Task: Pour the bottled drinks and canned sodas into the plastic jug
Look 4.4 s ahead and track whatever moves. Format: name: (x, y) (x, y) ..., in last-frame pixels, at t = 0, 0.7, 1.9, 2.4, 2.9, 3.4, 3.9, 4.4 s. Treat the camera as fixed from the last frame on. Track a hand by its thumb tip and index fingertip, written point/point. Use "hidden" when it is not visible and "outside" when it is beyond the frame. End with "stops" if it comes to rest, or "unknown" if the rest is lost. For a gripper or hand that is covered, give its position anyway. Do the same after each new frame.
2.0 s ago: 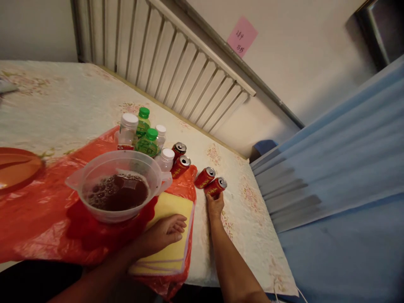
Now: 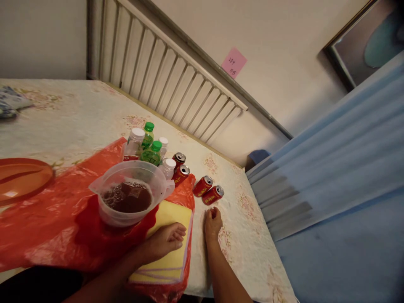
left hand: (181, 245)/(185, 234) (180, 245)/(185, 235) (181, 244)/(184, 235) (180, 244)/(183, 239) (177, 240)/(179, 241) stops

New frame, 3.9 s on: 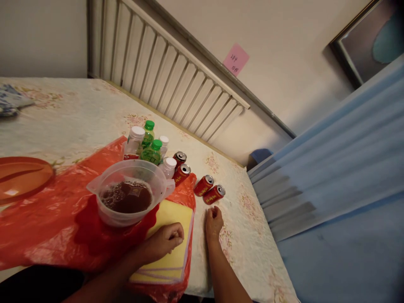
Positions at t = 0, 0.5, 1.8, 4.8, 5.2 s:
red soda can: (182, 173) (182, 173) (186, 176) outside outside
left hand: (181, 241)/(180, 241) (180, 242)/(180, 241) (177, 245)/(179, 243) outside/(192, 280) outside/(177, 276)
right hand: (211, 209)/(213, 206) (210, 209)/(213, 206) (182, 175)/(193, 165) unknown

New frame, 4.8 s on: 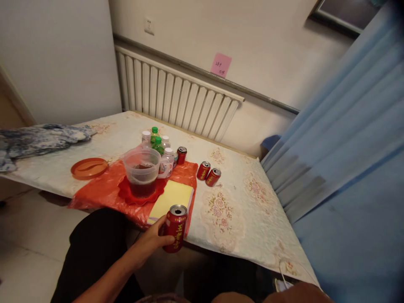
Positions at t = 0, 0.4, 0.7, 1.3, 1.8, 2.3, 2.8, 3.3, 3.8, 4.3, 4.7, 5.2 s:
clear plastic jug: (142, 171) (142, 171) (142, 171) (141, 174) (156, 163) (193, 195) (203, 212) (200, 216) stops
red soda can: (175, 228) (164, 225) (154, 222) (137, 219) (135, 221) (150, 219) (160, 222) (162, 222) stops
left hand: (174, 237)/(179, 215) (163, 232)/(169, 211) (151, 230)/(159, 208) (134, 227)/(143, 206) (135, 231)/(136, 207) (151, 233)/(148, 206) (161, 237)/(159, 209) (162, 237)/(160, 210) stops

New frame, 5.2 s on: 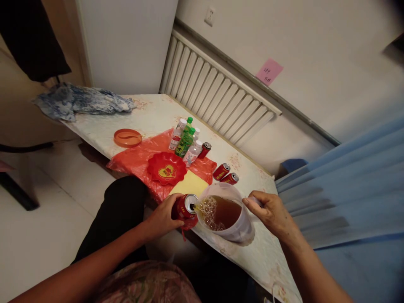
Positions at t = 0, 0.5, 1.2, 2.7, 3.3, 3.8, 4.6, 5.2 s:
clear plastic jug: (225, 214) (225, 214) (225, 215) (223, 216) (220, 215) (211, 184) (173, 155) (175, 154)
red soda can: (186, 208) (185, 208) (185, 210) (184, 211) (183, 210) (176, 205) (171, 206) (175, 198)
left hand: (182, 221)/(185, 197) (182, 222)/(185, 197) (181, 223)/(185, 198) (180, 224)/(185, 200) (179, 223)/(183, 199) (173, 219)/(175, 196) (166, 219)/(171, 196) (175, 211)/(176, 188)
right hand: (243, 199)/(255, 211) (241, 199)/(253, 211) (240, 200)/(253, 213) (239, 201)/(253, 213) (236, 200)/(247, 211) (234, 172)/(240, 185) (194, 153)/(196, 161) (204, 174)/(203, 173)

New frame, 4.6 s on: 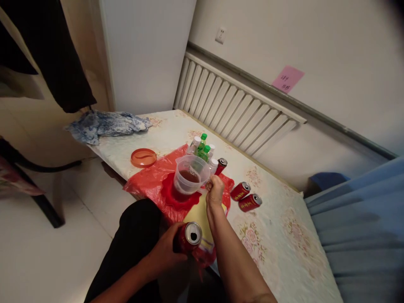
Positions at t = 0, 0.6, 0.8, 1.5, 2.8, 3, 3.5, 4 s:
red soda can: (188, 238) (193, 230) (200, 231) (232, 258) (263, 213) stops
left hand: (182, 256)/(188, 226) (193, 247)/(193, 217) (202, 250)/(201, 219) (224, 279)/(236, 244) (212, 215)/(214, 212) stops
right hand: (212, 176)/(215, 185) (224, 201)/(222, 197) (213, 245)/(214, 226) (227, 276)/(230, 248) (260, 214)/(267, 210) (258, 214)/(265, 210) (256, 219)/(262, 215) (257, 218)/(262, 213)

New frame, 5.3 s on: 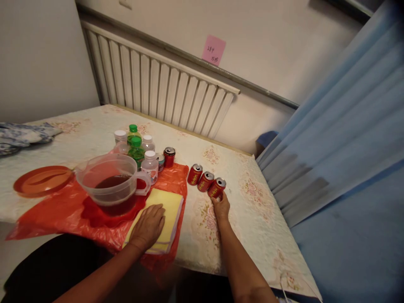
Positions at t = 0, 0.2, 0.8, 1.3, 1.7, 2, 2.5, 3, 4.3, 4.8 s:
right hand: (213, 196)/(218, 190) (213, 196)/(218, 190) (213, 196)/(218, 190) (213, 196)/(218, 190) (213, 196)/(218, 190) (212, 196)/(218, 190) (213, 196)/(218, 190) (213, 196)/(218, 190) (217, 199)/(222, 195) (190, 183)/(186, 180)

